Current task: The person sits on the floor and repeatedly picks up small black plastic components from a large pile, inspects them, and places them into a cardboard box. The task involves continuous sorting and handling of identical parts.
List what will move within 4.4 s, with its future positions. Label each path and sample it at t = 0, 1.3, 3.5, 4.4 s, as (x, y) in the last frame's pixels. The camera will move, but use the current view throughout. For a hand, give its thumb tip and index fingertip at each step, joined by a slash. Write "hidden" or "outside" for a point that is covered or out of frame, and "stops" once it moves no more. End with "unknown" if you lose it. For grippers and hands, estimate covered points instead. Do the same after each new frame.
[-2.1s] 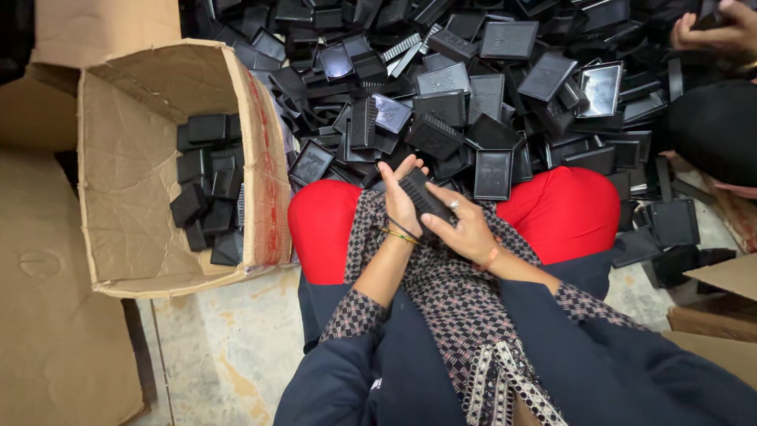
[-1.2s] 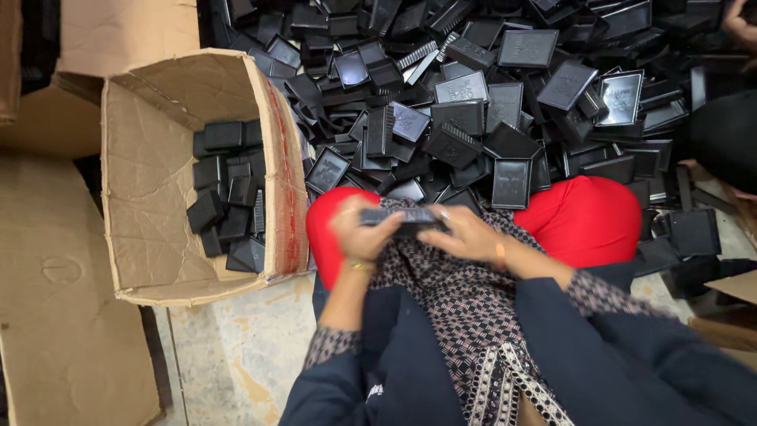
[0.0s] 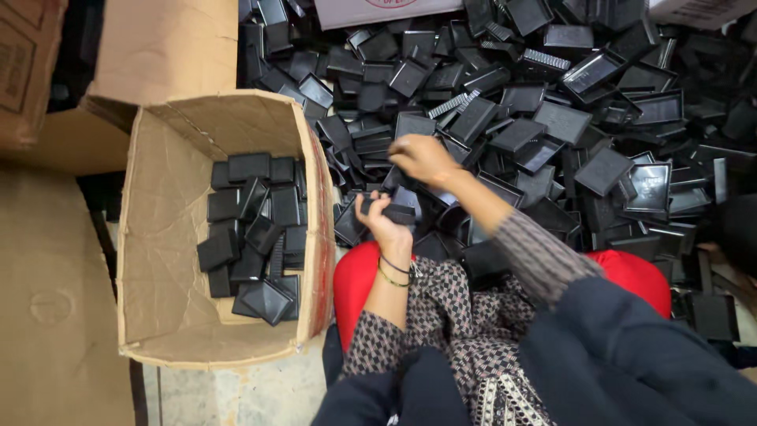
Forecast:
black plastic case: (390, 211) (463, 224) hidden hidden
black plastic case: hidden hidden (455, 248) (495, 244)
left hand: (384, 196)/(360, 191) (437, 190)/(450, 174) (415, 229)/(435, 239) (465, 220)/(473, 214)
right hand: (389, 164)/(391, 154) (483, 250)/(490, 216) (457, 267)/(460, 264) (482, 267)/(490, 240)

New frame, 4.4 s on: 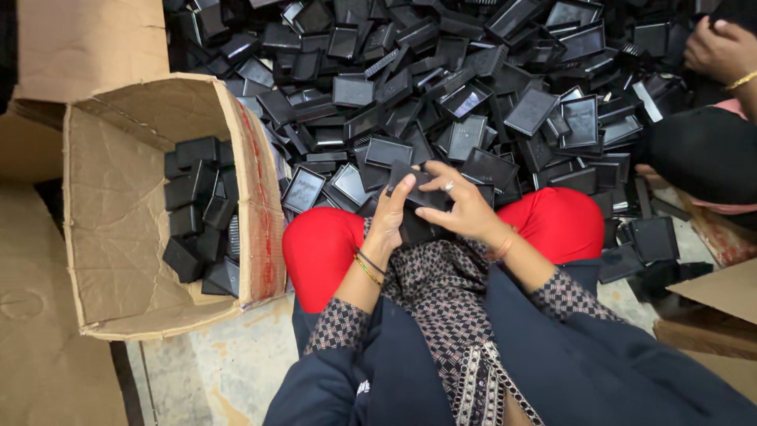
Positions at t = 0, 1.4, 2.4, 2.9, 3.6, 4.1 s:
black plastic case: (416, 189) (198, 187) (198, 187) (198, 187) (198, 187) hidden
black plastic case lid: (388, 153) (385, 151) (405, 164) (393, 185) (382, 214) (197, 184)
black plastic case half: hidden hidden (404, 206) (389, 203) hidden hidden
left hand: (405, 176)/(416, 170) (242, 178)/(147, 187) (392, 163)/(405, 161) (343, 161)/(371, 149) (373, 192)/(355, 204) (330, 184)/(311, 177)
right hand: (419, 216)/(422, 190) (387, 165)/(392, 161) (432, 178)/(434, 167) (396, 204)/(395, 176) (396, 233)/(397, 219) (425, 183)/(431, 184)

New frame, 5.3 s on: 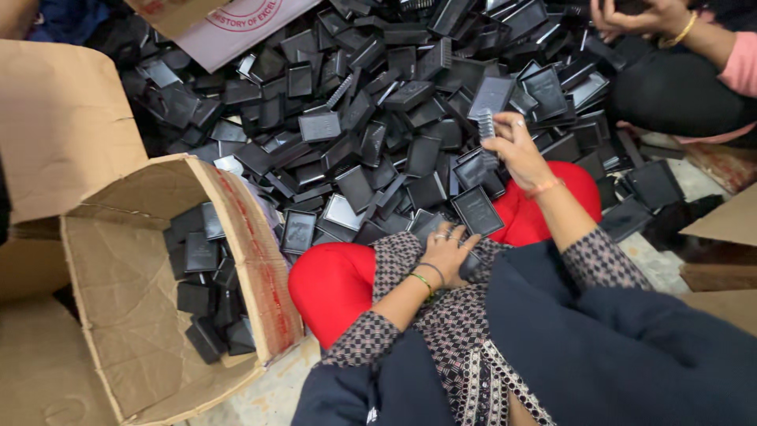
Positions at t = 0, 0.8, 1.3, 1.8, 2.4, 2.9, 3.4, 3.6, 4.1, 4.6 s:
black ribbed plastic case: (486, 128) (395, 193) (396, 203) (149, 292) hidden hidden hidden hidden hidden hidden
left hand: (464, 285)/(476, 234) (347, 193)/(371, 174) (346, 187)/(376, 186) (178, 274)/(127, 317) (355, 248)/(337, 243) (419, 283)/(398, 259) (465, 291)/(462, 287) (442, 235)/(429, 225) (405, 188)/(388, 189) (390, 258)/(374, 253)
right hand: (487, 141)/(493, 117) (398, 204)/(395, 176) (409, 227)/(407, 197) (516, 192)/(527, 185) (524, 205)/(529, 188) (603, 202)/(613, 179) (455, 184)/(457, 180) (438, 156)/(441, 153) (465, 107)/(476, 90) (493, 236)/(500, 218)

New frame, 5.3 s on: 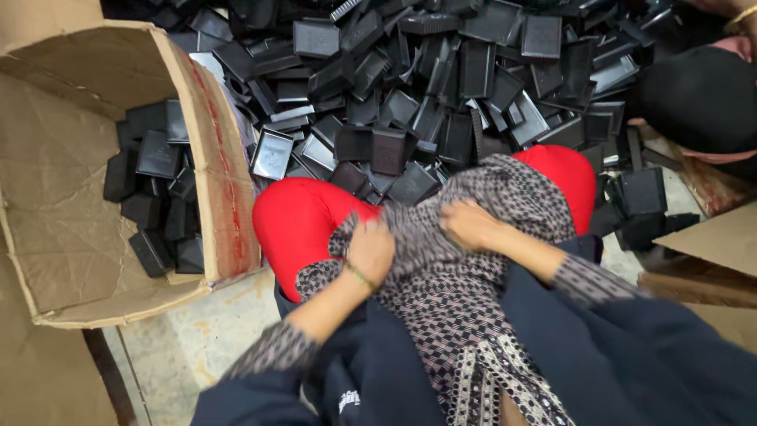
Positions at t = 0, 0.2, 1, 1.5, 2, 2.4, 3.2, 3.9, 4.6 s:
black plastic case: hidden hidden hidden (472, 95) (367, 157) (338, 146) (349, 148) (167, 117) hidden
black plastic case: hidden hidden hidden hidden hidden hidden hidden (379, 130) (302, 155)
left hand: (385, 241)/(383, 230) (376, 255)/(372, 255) (438, 233)/(437, 217) (451, 222)/(439, 226) (335, 128)/(353, 132) (284, 123)/(325, 109) (305, 123)/(340, 127) (288, 130)/(240, 124) (257, 118)/(266, 122)
right hand: (446, 235)/(447, 229) (452, 234)/(459, 228) (408, 149)/(401, 125) (481, 112)/(495, 114) (390, 173)/(389, 157) (366, 152)/(380, 121) (366, 174)/(367, 141) (390, 145)/(390, 139) (332, 134)/(335, 126)

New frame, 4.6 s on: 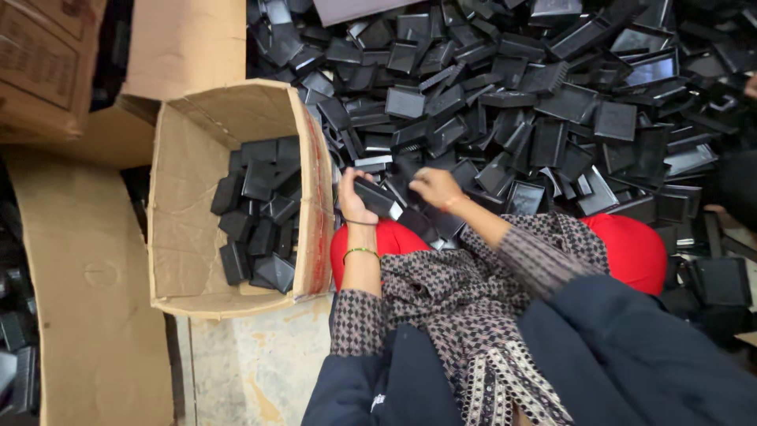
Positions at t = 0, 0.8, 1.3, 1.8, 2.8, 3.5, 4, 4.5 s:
black plastic case: (376, 198) (422, 195) (424, 191) (249, 165) hidden hidden hidden hidden
black plastic case: hidden hidden hidden hidden (415, 212) (422, 194) (425, 197) (288, 168)
left hand: (345, 162)/(351, 166) (370, 170)/(400, 158) (422, 177)/(410, 154) (276, 149)/(205, 143) (410, 167)/(412, 169) (382, 169)/(421, 170) (380, 170)/(408, 181) (288, 175)/(273, 170)
right hand: (405, 182)/(408, 175) (434, 217)/(438, 187) (445, 204)/(439, 183) (438, 226)/(452, 217) (438, 165)/(442, 155) (433, 206)/(434, 187) (437, 219)/(442, 197) (427, 168)/(441, 163)

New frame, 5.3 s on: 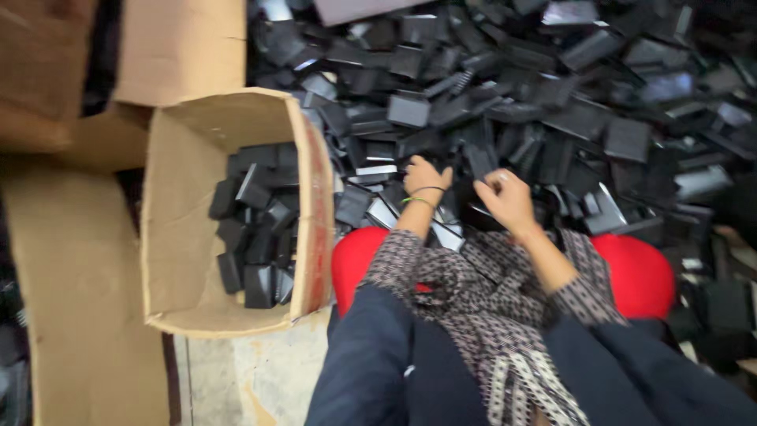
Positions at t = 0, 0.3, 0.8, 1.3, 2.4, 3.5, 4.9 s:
black plastic case: (479, 163) (527, 168) (415, 191) (429, 164) (389, 221) hidden hidden
black plastic case: hidden hidden hidden hidden hidden (375, 193) (219, 232)
left hand: (450, 167)/(415, 159) (377, 171)/(365, 145) (404, 170)/(376, 159) (408, 163)/(419, 169) (384, 207)/(360, 216) (334, 174)/(358, 160) (275, 191)/(206, 194)
right hand: (480, 184)/(490, 186) (521, 187)/(530, 194) (421, 201)/(425, 196) (438, 161)/(439, 153) (414, 227)/(405, 206) (401, 192)/(414, 171) (355, 211)/(357, 210)

